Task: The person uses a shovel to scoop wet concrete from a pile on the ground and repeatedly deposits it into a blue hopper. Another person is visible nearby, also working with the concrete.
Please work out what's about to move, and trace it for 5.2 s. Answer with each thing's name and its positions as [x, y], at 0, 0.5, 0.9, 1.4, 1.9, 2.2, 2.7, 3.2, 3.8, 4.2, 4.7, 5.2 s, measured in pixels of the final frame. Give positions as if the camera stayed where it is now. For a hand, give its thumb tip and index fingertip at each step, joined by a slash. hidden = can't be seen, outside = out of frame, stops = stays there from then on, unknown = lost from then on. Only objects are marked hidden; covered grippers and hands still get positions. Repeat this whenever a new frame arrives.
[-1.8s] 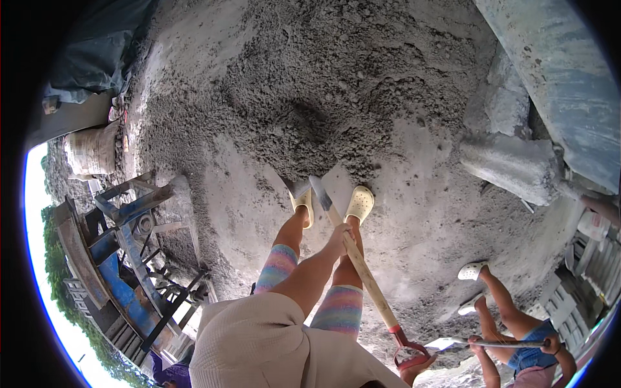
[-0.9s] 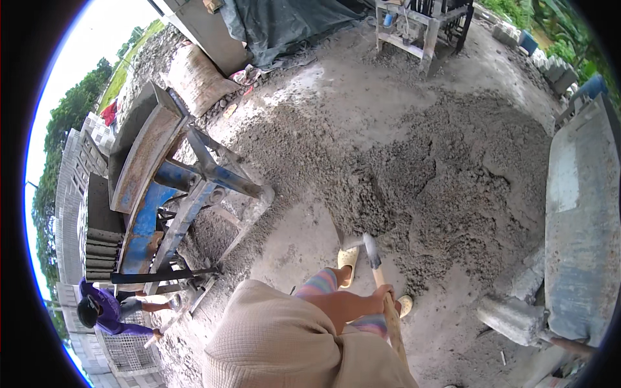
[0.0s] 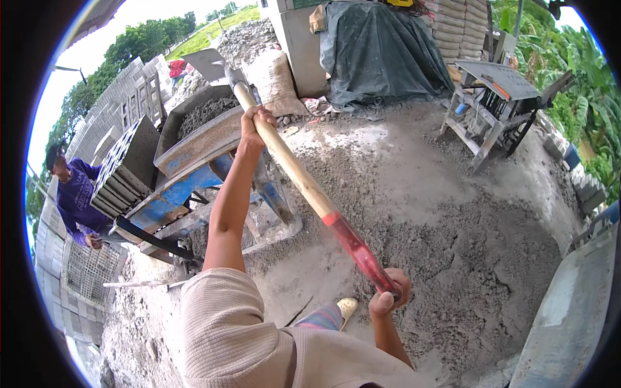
wooden shovel with red D-handle: [274, 144] [379, 284] outside outside outside outside outside [355, 381] [349, 385] outside [380, 347] [362, 88]
left hand: [259, 107]/[259, 111] [390, 272]/[387, 274] outside outside outside outside [353, 372]/[348, 372] [368, 382]/[361, 381] [361, 385]/[358, 383] outside [389, 345]/[386, 348] [345, 60]/[343, 63]
right hand: [390, 297]/[387, 279] outside outside outside outside outside outside outside outside outside outside [516, 237]/[495, 245]

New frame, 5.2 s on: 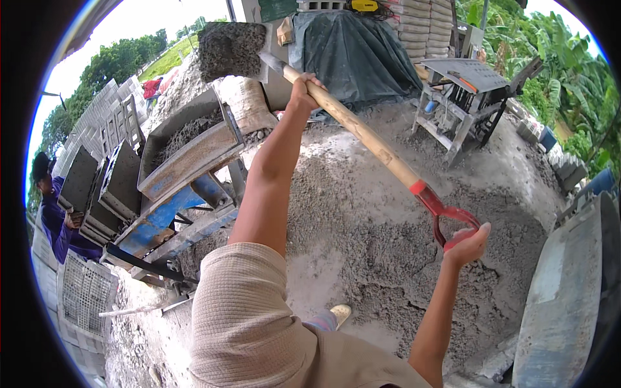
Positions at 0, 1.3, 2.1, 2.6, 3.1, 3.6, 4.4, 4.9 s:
wooden shovel with red D-handle: [328, 102] [337, 386] [280, 377] [310, 349] [345, 324] [356, 304] [357, 356] outside
left hand: [312, 75]/[311, 79] [348, 385]/[344, 385] [286, 380]/[284, 379] [302, 362]/[299, 362] [338, 338]/[335, 339] [358, 300]/[353, 304] [368, 353]/[365, 353] [378, 385]/[374, 385]
right hand: [489, 225]/[470, 234] outside outside outside [321, 384]/[315, 379] outside outside outside

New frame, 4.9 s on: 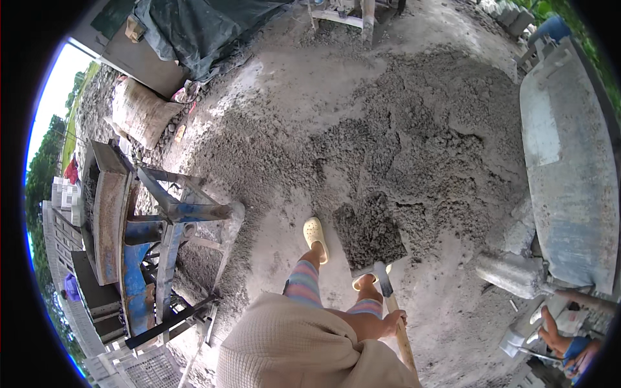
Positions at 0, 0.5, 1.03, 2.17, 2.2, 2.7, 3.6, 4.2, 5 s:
wooden shovel with red D-handle: [398, 322] [255, 150] [57, 176] [405, 323] [406, 334] [408, 266] [395, 321] [203, 87] [74, 241]
left hand: [405, 313]/[402, 315] [254, 133]/[256, 137] [67, 179]/[71, 178] [416, 313]/[413, 315] [418, 324]/[415, 326] [419, 256]/[416, 258] [404, 310]/[401, 312] [197, 70]/[199, 73] [80, 235]/[82, 228]
right hand: outside [423, 239]/[406, 243] unknown

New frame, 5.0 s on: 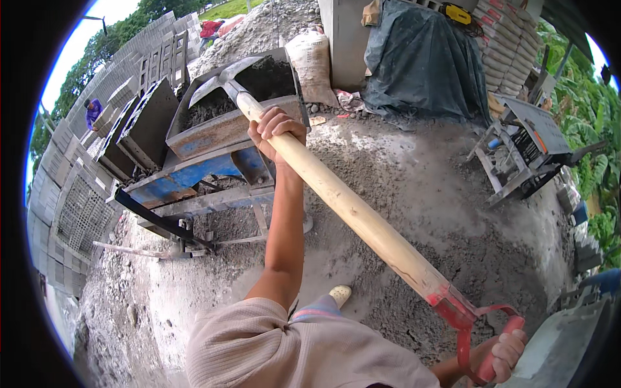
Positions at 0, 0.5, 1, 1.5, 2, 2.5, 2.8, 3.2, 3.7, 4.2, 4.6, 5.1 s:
wooden shovel with red D-handle: [294, 153] [461, 214] [405, 384] outside [371, 383] outside outside [407, 255] [319, 103] [346, 264] [425, 344] outside
left hand: [252, 124]/[259, 123] [469, 184]/[472, 193] [412, 375]/[408, 376] outside [381, 382]/[379, 381] outside outside [419, 244]/[417, 249] [278, 67]/[278, 71] [301, 170]/[315, 176] [429, 318]/[426, 320] outside
right hand: [484, 380]/[499, 357] outside outside unknown

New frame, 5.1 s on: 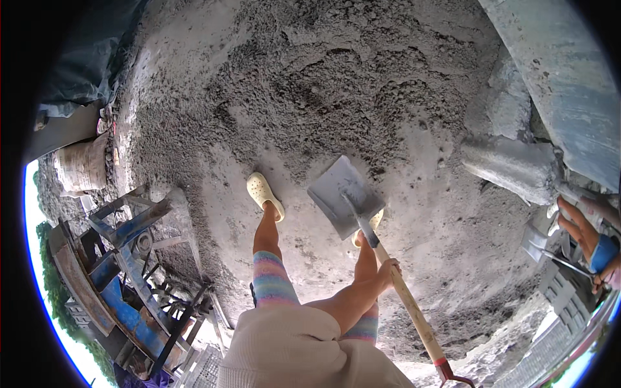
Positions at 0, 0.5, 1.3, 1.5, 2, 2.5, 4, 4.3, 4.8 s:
wooden shovel with red D-handle: [391, 273] [336, 182] [376, 274] [322, 254] hidden hidden [325, 198] [229, 145] [201, 180]
left hand: [400, 260]/[396, 263] [330, 167]/[328, 170] [381, 266]/[376, 271] [316, 246]/[315, 251] unknown
right hand: outside [440, 284]/[423, 290] [465, 334]/[444, 328] [454, 301]/[427, 296] [119, 68]/[133, 93] [84, 335]/[70, 322] [492, 315]/[469, 327] [332, 167]/[327, 185] [329, 228]/[319, 240]

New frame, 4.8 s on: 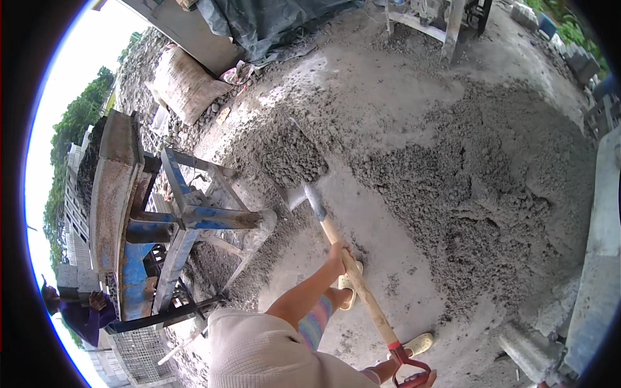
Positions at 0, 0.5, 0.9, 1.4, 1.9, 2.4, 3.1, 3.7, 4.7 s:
wooden shovel with red D-handle: [343, 255] [399, 360] [288, 206] hidden hidden [455, 350] [445, 347] [423, 376] [160, 348]
left hand: [347, 245]/[347, 248] [406, 341]/[407, 343] [301, 171]/[300, 177] [58, 138]/[61, 137] unknown
right hand: [428, 358]/[413, 362] outside outside unknown

